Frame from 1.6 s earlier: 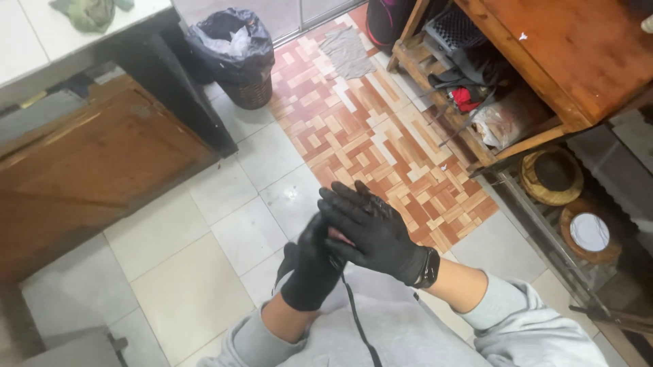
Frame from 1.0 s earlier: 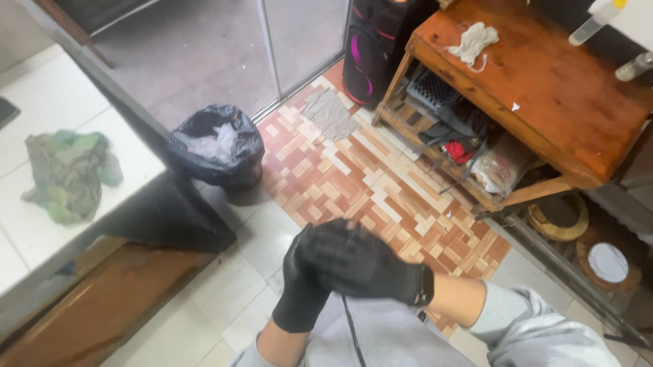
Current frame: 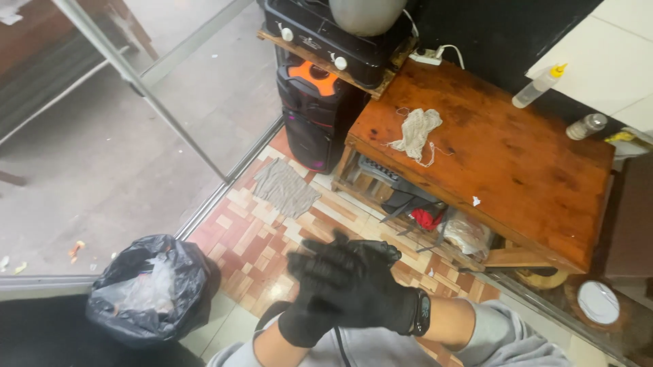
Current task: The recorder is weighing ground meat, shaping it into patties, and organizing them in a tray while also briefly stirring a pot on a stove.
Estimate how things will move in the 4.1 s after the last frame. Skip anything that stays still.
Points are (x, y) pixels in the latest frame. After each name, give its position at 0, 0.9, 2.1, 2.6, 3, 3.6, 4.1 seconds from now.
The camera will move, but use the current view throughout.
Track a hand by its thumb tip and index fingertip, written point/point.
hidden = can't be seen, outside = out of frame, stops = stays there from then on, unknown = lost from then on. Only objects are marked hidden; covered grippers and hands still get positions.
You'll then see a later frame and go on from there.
ground meat ball: outside (274, 230) (258, 179) (260, 173) (258, 175) stops
long wooden spoon: hidden outside outside (400, 32) (397, 49) (386, 57) (372, 64)
left hand: (312, 231)/(345, 226) (269, 210)/(283, 215) (268, 182)/(266, 167) (270, 176)/(267, 160) (268, 178)/(266, 162) (268, 178)/(264, 163) (262, 178)/(260, 161)
right hand: (316, 299)/(290, 273) (329, 91)/(329, 49) outside (414, 37)/(410, 31) (417, 65)/(408, 54) (404, 86)/(402, 76) (374, 108)/(383, 111)

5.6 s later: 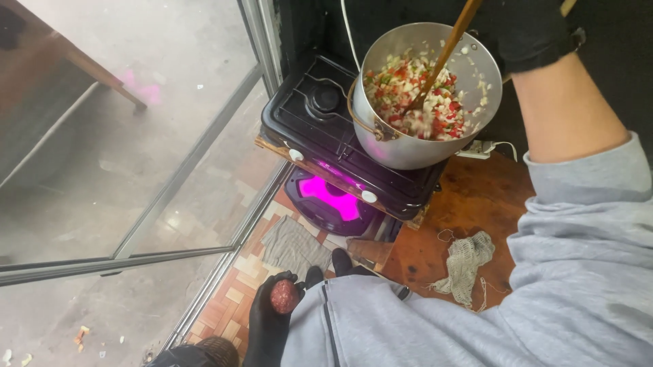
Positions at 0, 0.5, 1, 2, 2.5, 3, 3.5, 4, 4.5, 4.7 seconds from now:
ground meat ball: (285, 296) (302, 263) (296, 266) (279, 279) (271, 280) (267, 277) (265, 284) (264, 289) stops
long wooden spoon: hidden hidden hidden (526, 110) (541, 83) (509, 67) (530, 98) (486, 78) (478, 58) (479, 51)
left hand: (300, 293)/(289, 277) (292, 254)/(302, 245) (292, 259)/(297, 250) (292, 277)/(284, 263) (268, 271)/(272, 262) (254, 267)/(266, 260) (258, 276)/(267, 269) (269, 286)/(266, 272) (256, 282)/(263, 272) (267, 289)/(265, 275)

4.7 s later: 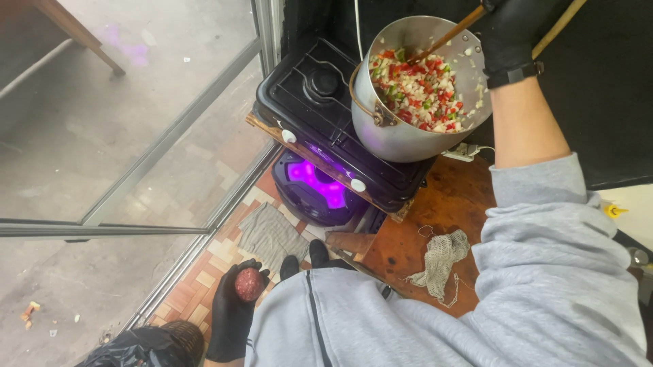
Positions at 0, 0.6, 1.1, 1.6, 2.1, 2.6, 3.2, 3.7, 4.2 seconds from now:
ground meat ball: (249, 283) (252, 283) (252, 283) (251, 279) (255, 279) (274, 299) outside outside hidden
long wooden spoon: (467, 22) (477, 75) (446, 81) (446, 81) (446, 81) (446, 81) hidden hidden hidden
aluminum pot of chopped vegetables: (424, 87) (424, 87) (424, 87) (377, 61) (378, 70) (384, 100) (384, 100) hidden hidden
left hand: (253, 282)/(250, 267) (239, 273)/(251, 265) (240, 274)/(250, 264) (239, 270)/(249, 259) (263, 277)/(257, 261) (278, 286)/(274, 266) outside outside outside
right hand: outside/(517, 12) (585, 26)/(520, 58) (464, 123)/(469, 110) (412, 97)/(415, 87) (407, 111)/(416, 100) (262, 318)/(255, 280) outside outside outside

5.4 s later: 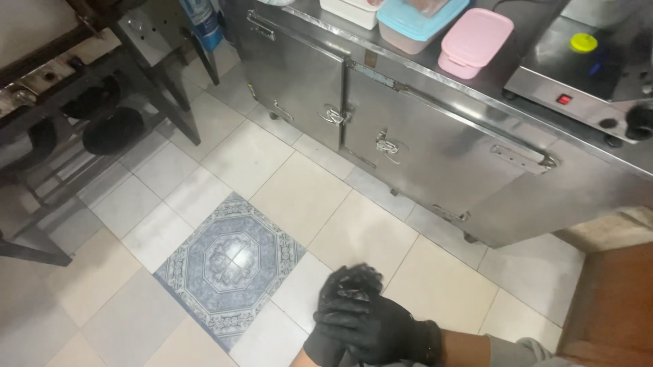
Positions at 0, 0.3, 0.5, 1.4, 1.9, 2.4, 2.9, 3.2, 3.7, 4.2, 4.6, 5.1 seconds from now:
ground meat ball: hidden hidden (292, 134) hidden hidden outside outside outside outside outside outside outside
left hand: (345, 263)/(361, 262) (301, 179)/(318, 173) (285, 132)/(301, 124) (253, 20)/(266, 19) outside outside outside (294, 22)/(301, 17) outside outside outside outside
right hand: (340, 327)/(322, 311) (302, 212)/(289, 203) (283, 133)/(273, 116) outside outside outside outside outside outside outside outside outside

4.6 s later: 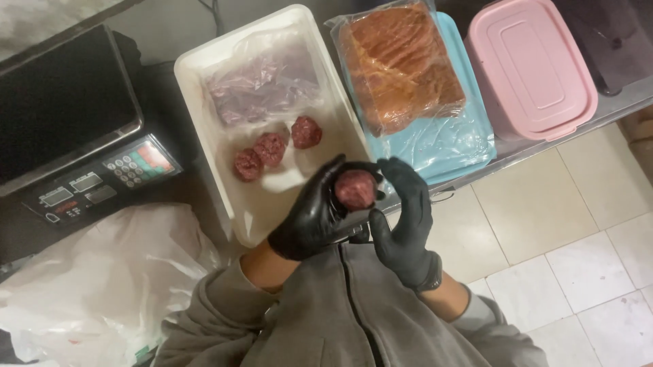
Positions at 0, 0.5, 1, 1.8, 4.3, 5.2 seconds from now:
ground meat ball: (355, 190) (345, 236) (340, 245) (333, 249) (341, 248) (336, 145)
left hand: (343, 159)/(374, 165) (326, 175)/(384, 174) (314, 239)/(355, 187) (309, 197)/(354, 183) (341, 243)/(348, 223) (337, 85)/(338, 91)
right hand: (372, 205)/(382, 170) (338, 234)/(331, 213) (337, 247)/(340, 224) (326, 257)/(325, 232) (339, 266)/(328, 229) (393, 256)/(395, 227)

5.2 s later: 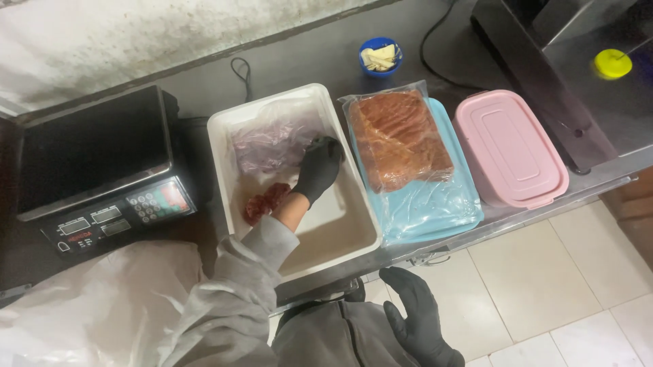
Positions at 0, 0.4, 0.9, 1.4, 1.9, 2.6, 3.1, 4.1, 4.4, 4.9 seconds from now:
ground meat ball: (330, 195) (333, 166) (288, 164) hidden hidden (324, 162) stops
ground meat ball: (306, 189) (306, 189) (306, 189) hidden hidden hidden (314, 179) (348, 274) (331, 279) (321, 271)
left hand: (337, 147)/(338, 152) (340, 176)/(334, 154) (292, 152)/(297, 144) (336, 159)/(332, 155) (330, 166)/(332, 158) (334, 178)/(322, 153) (319, 186)/(313, 182) (329, 224)/(372, 228) (317, 229)/(341, 234) (313, 258)/(333, 261)
right hand: (384, 302)/(386, 273) (366, 285)/(362, 258) (332, 182)/(320, 167) (345, 189)/(334, 161) (341, 187)/(335, 169) (356, 200)/(344, 179) (422, 238)/(412, 218) (331, 271)/(326, 259) (316, 287)/(321, 249) (308, 286)/(309, 239)

